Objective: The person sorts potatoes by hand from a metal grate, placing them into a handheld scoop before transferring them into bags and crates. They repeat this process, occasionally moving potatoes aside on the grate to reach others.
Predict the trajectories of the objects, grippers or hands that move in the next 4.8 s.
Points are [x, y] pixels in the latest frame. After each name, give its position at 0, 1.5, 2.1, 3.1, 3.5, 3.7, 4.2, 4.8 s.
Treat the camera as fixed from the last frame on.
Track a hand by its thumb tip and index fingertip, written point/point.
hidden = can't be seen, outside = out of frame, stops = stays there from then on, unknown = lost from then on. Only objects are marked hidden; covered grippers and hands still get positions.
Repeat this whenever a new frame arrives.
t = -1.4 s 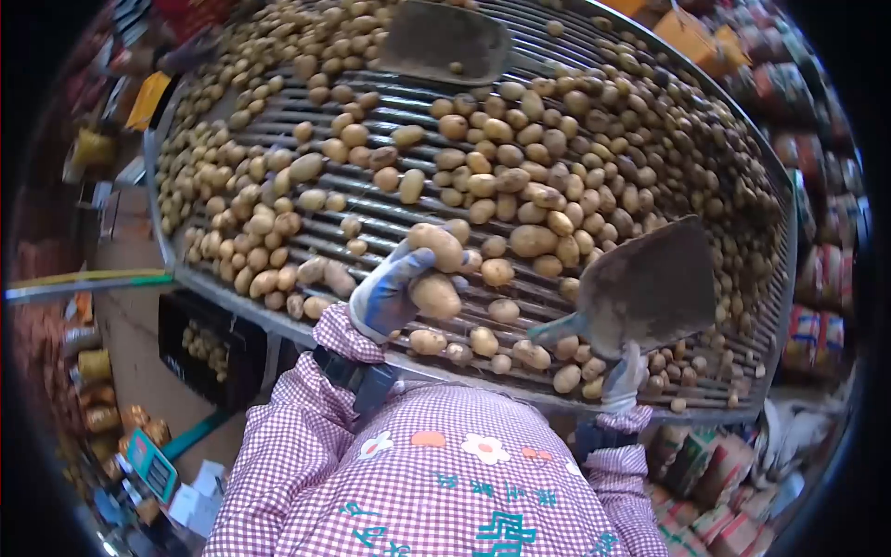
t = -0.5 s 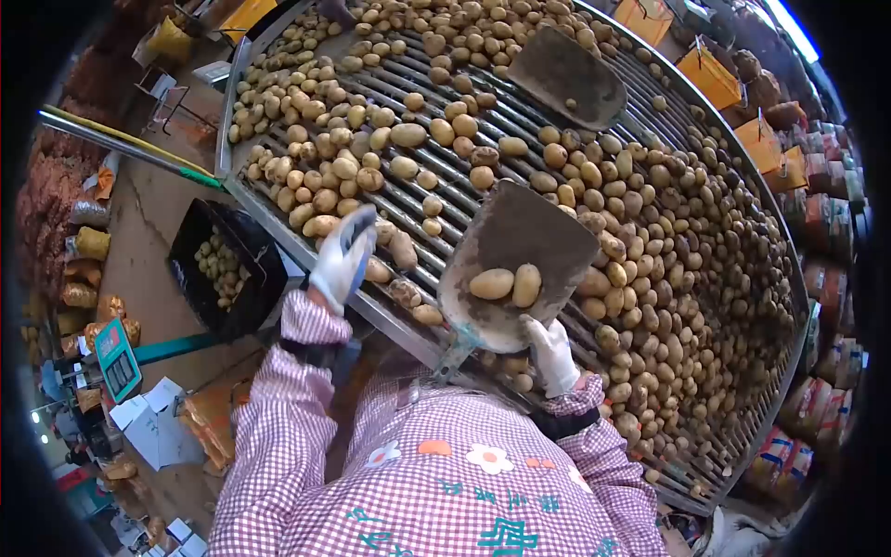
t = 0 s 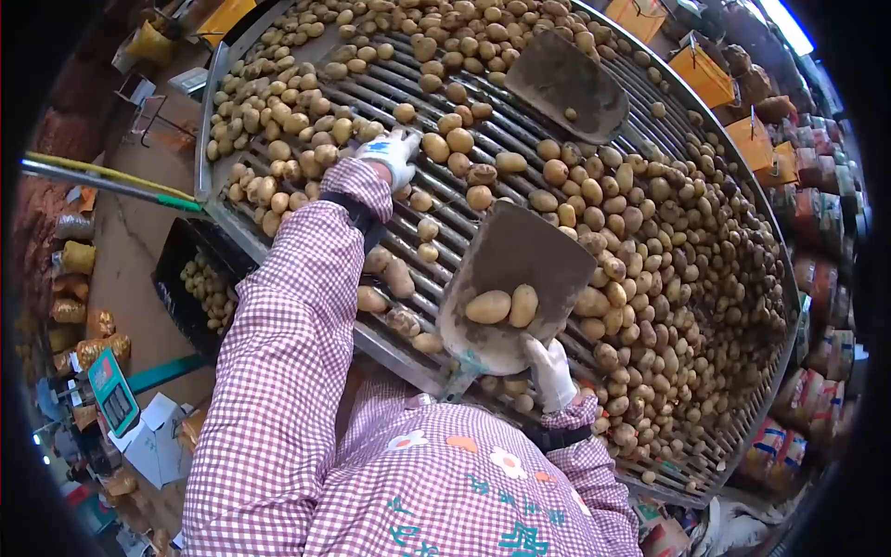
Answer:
metal scoop with teal handle: [512, 290] [515, 287] [517, 291] [517, 291] [517, 291] [517, 291] [511, 283] [528, 307]
pair of oblong potatoes: [504, 306] [507, 304] [506, 303] [506, 303] [506, 303] [506, 303] [507, 305] [521, 328]
smooth oval potato: [397, 143] [319, 199] [453, 337] hidden hidden hidden hidden hidden
small round potato: hidden hidden [578, 339] [451, 535] hidden hidden hidden hidden
pale oval potato: hidden hidden hidden hidden [596, 441] [596, 441] [635, 442] [579, 502]
left hand: [408, 166]/[415, 135] [322, 160]/[340, 154] [438, 302]/[457, 268] [456, 379]/[484, 345] [433, 360]/[427, 307] [427, 341]/[421, 307] [451, 332]/[456, 338] [484, 357]/[496, 357]
right hand: [525, 342]/[519, 333] [519, 350]/[524, 332] [541, 363]/[570, 341] [463, 541]/[458, 536] [575, 512]/[587, 509] [616, 460]/[639, 458] [650, 452]/[646, 433] [599, 513]/[598, 494]

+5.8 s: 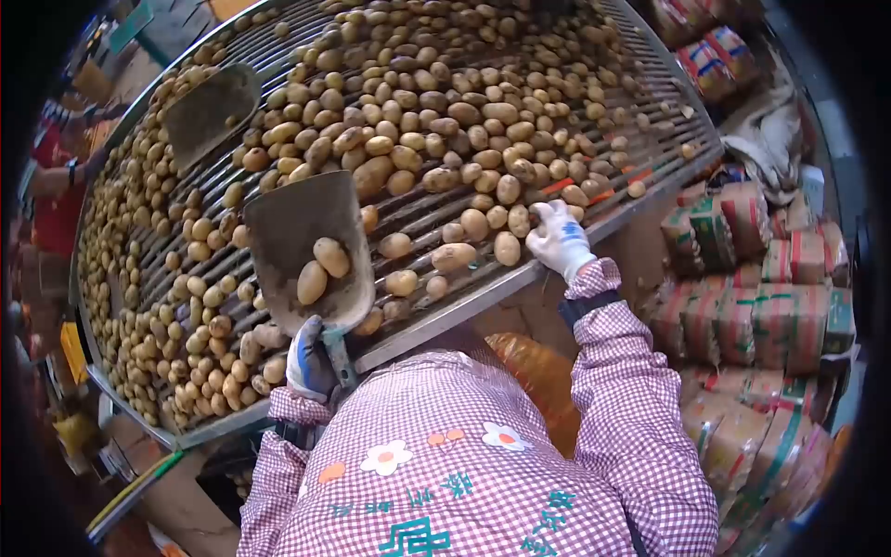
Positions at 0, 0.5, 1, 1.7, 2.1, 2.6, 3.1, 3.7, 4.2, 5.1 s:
metal scoop with teal handle: [310, 255] [316, 277] [311, 283] [322, 282] [322, 272] [322, 275] stops
pair of oblong potatoes: [322, 269] [319, 290] [317, 304] [328, 304] [333, 295] stops
oblong tan potato: [543, 223] [471, 229] [284, 291] [300, 300] [305, 294] stops
long blotchy potato: [452, 256] [452, 259] [320, 259] [321, 268] [333, 267] stops
large tan potato: [372, 175] [372, 175] [364, 179] [339, 277] [332, 347] stops
brown potato: hidden hidden hidden hidden hidden [427, 125] [442, 136] [428, 145] hidden hidden
oval tan potato: hidden hidden hidden [498, 112] [498, 112] [498, 112] [498, 112] [498, 112] [465, 126] [283, 321]
left hand: [312, 321]/[329, 311] [319, 355]/[309, 337] [318, 367]/[303, 348] [311, 363]/[311, 363] [323, 353]/[319, 341] [322, 353]/[321, 336] [331, 356]/[326, 340] [329, 360]/[314, 346] stops
right hand: [531, 232]/[534, 210] [467, 266]/[445, 240] [361, 198]/[350, 168] [365, 212]/[350, 172] [435, 177]/[435, 146] [419, 136]/[418, 116] [452, 128]/[429, 126] [455, 124]/[447, 121] [464, 135]/[469, 117] [476, 239]/[470, 194]

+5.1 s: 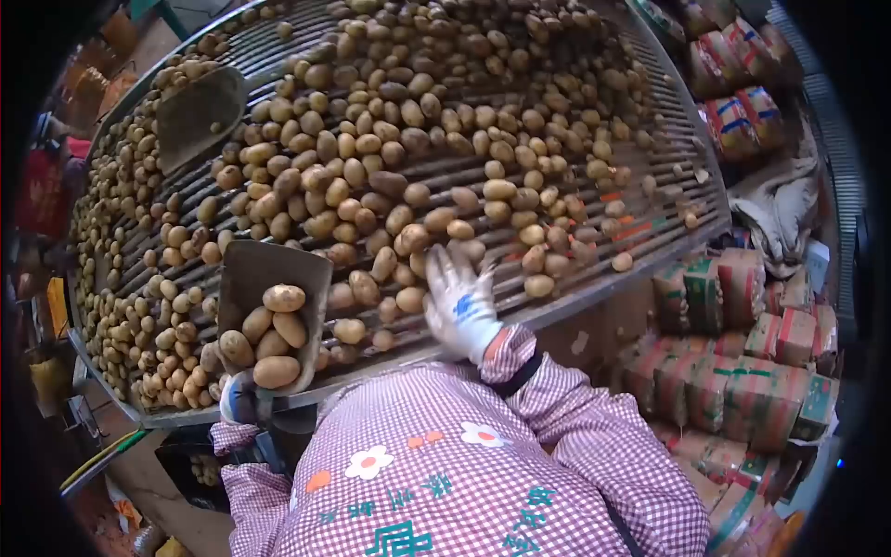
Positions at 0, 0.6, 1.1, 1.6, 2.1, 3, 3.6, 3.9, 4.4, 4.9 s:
metal scoop with teal handle: [273, 317] [277, 314] [278, 319] [271, 314] [273, 318] [270, 316] [300, 310] [305, 328] [306, 339] [307, 353]
pair of oblong potatoes: [281, 337] [283, 338] [282, 342] [276, 336] [282, 337] [282, 337] [319, 329] [326, 343] [327, 356] [328, 369]
oblong tan potato: [256, 324] [260, 325] [260, 331] [254, 324] [258, 324] [258, 323] [291, 325] [298, 340] [300, 352] [300, 363]
long blotchy potato: [284, 298] [289, 299] [291, 311] [283, 301] [288, 298] [285, 297] [306, 290] [312, 308] [311, 321] [311, 336]
large tan potato: [276, 372] [281, 372] [278, 375] [272, 372] [277, 372] [276, 369] [324, 367] [335, 378] [334, 390] [336, 404]
oval tan potato: [235, 348] [243, 351] [240, 356] [233, 350] [238, 348] [238, 347] [278, 358] [288, 371] [287, 381] [289, 393]
round yellow potato: hidden hidden [310, 78] [312, 137] [415, 266] hidden hidden hidden hidden hidden
left hand: [269, 387]/[264, 372] [272, 388]/[262, 375] [268, 386]/[260, 375] [266, 361]/[267, 352] [281, 372]/[287, 366] [264, 382]/[268, 374] [303, 378]/[313, 371] [306, 386]/[317, 386] [315, 391]/[317, 383] [306, 378]/[311, 373]
right hand: [428, 301]/[430, 253] [340, 136]/[332, 107] [322, 86]/[308, 63] [315, 134]/[306, 126] [402, 292]/[409, 234] [572, 419]/[586, 416] [539, 112]/[549, 89] [474, 62]/[500, 39] [410, 40]/[411, 13] [336, 119]/[322, 98]

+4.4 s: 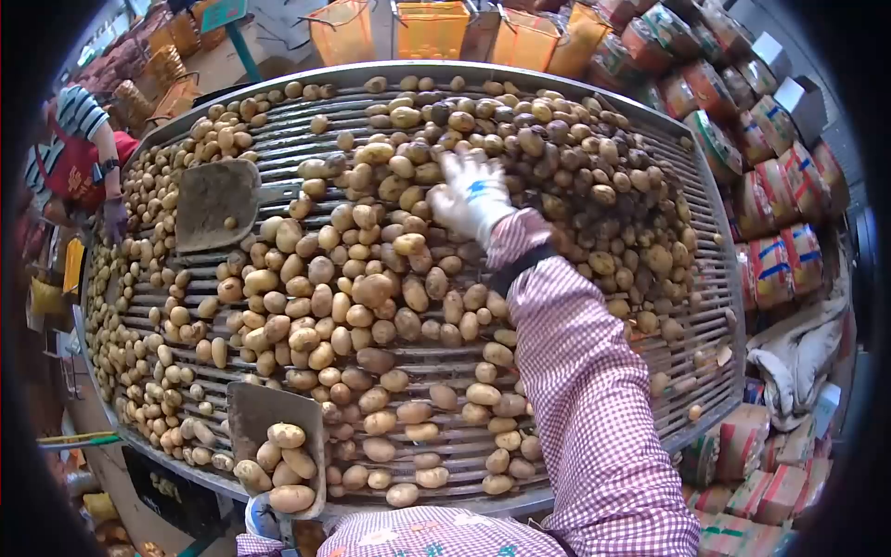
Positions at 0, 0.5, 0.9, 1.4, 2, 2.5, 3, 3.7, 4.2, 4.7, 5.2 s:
metal scoop with teal handle: [277, 448] [277, 452] [288, 451] [294, 445] [297, 440] [278, 452] [280, 451] [259, 490] outside outside [230, 551]
pair of oblong potatoes: [292, 468] [293, 472] [301, 473] [306, 469] [309, 461] [289, 470] [291, 468] [278, 506] outside hidden hidden
oblong tan potato: [269, 457] [269, 459] [276, 459] [281, 455] [283, 448] [265, 459] [267, 458] [257, 498] outside hidden hidden
long blotchy potato: [285, 434] [285, 440] [296, 440] [302, 435] [306, 424] [285, 434] [287, 432] [257, 475] outside hidden hidden
large tan potato: [291, 497] [292, 503] [299, 503] [306, 500] [308, 494] [290, 500] [292, 498] [296, 530] outside hidden hidden
oval tan potato: [252, 476] [253, 480] [260, 480] [264, 477] [266, 472] [249, 481] [251, 478] [256, 517] outside hidden hidden
large speckled potato: [373, 290] [373, 290] [373, 290] [373, 290] [373, 290] [360, 426] [297, 543] outside outside hidden hidden
left hand: [273, 493]/[277, 486] [271, 474]/[277, 470] [272, 480]/[278, 476] [273, 476]/[280, 473] [274, 487]/[280, 485] [270, 499]/[276, 490] [292, 500]/[289, 487] [275, 537]/[270, 517] outside outside outside
right hand: [431, 198]/[442, 156] [333, 280]/[328, 242] [335, 231]/[335, 206] [347, 263]/[348, 238] [421, 255]/[415, 224] [443, 396]/[400, 376] [388, 411]/[359, 404] [279, 516]/[259, 476] [386, 495]/[365, 471] [384, 495]/[361, 474] [378, 505]/[358, 480]

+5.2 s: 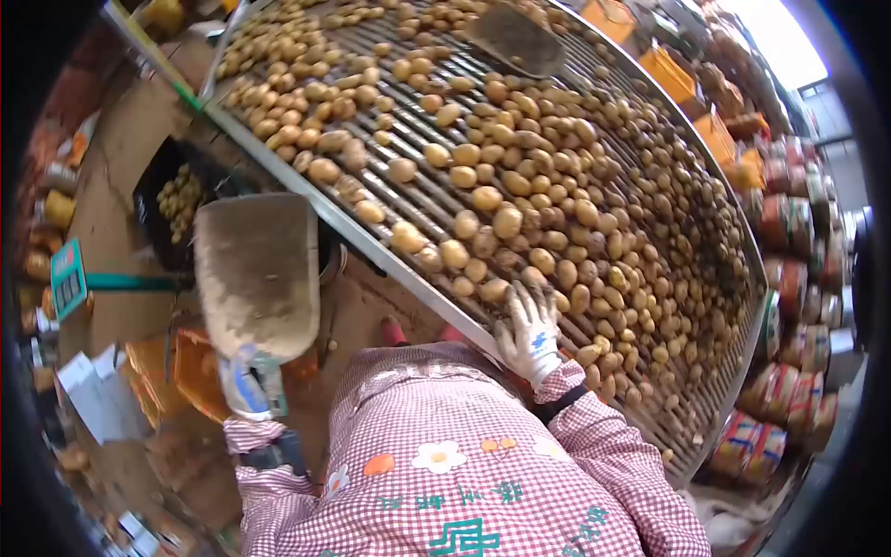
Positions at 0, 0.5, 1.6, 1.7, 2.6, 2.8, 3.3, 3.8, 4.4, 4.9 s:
metal scoop with teal handle: [259, 278] [620, 274] [632, 303] stops
pair of yellow potatoes: hidden hidden hidden hidden hidden hidden [594, 124] [450, 125] [416, 54] [388, 30]
left hand: [246, 349]/[236, 328] [571, 299]/[571, 257] [559, 141]/[564, 129] [555, 135]/[558, 124] [552, 102]/[576, 92] [560, 99]/[582, 93] [584, 128]/[604, 129] [471, 111]/[475, 124] [427, 51]/[435, 48] [401, 10]/[412, 12]
right hand: [500, 324]/[512, 287] [596, 333]/[600, 315] [563, 358]/[587, 362] [562, 360]/[586, 363] [558, 362]/[579, 364] stops

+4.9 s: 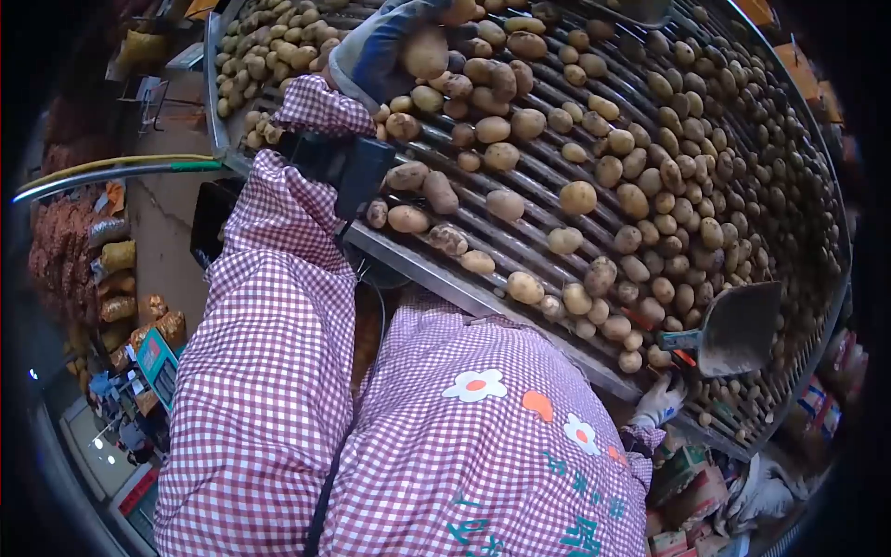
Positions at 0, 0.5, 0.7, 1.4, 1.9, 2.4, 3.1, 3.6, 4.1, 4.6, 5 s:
pair of yellow potatoes: [436, 35] [338, 37] [282, 44] [391, 254] [505, 441] [261, 343] [527, 387] [543, 364] [528, 363] [477, 382] [451, 382]
left hand: outside outside outside [93, 69]/outside [489, 457]/[532, 412] [208, 350]/[222, 327] [519, 368]/[553, 351] [533, 345]/[566, 335] [528, 356]/[544, 325] [423, 409]/[500, 332] [399, 396]/[443, 367]
right hand: [668, 372]/[677, 370] [669, 370]/[680, 369] [670, 372]/[681, 369] [670, 399]/[681, 376] [598, 427]/[585, 358] [599, 367]/[593, 344] [797, 308]/[776, 294] [844, 357]/[843, 344] [840, 388]/[829, 352] [664, 430]/[666, 419] [654, 414]/[655, 405]

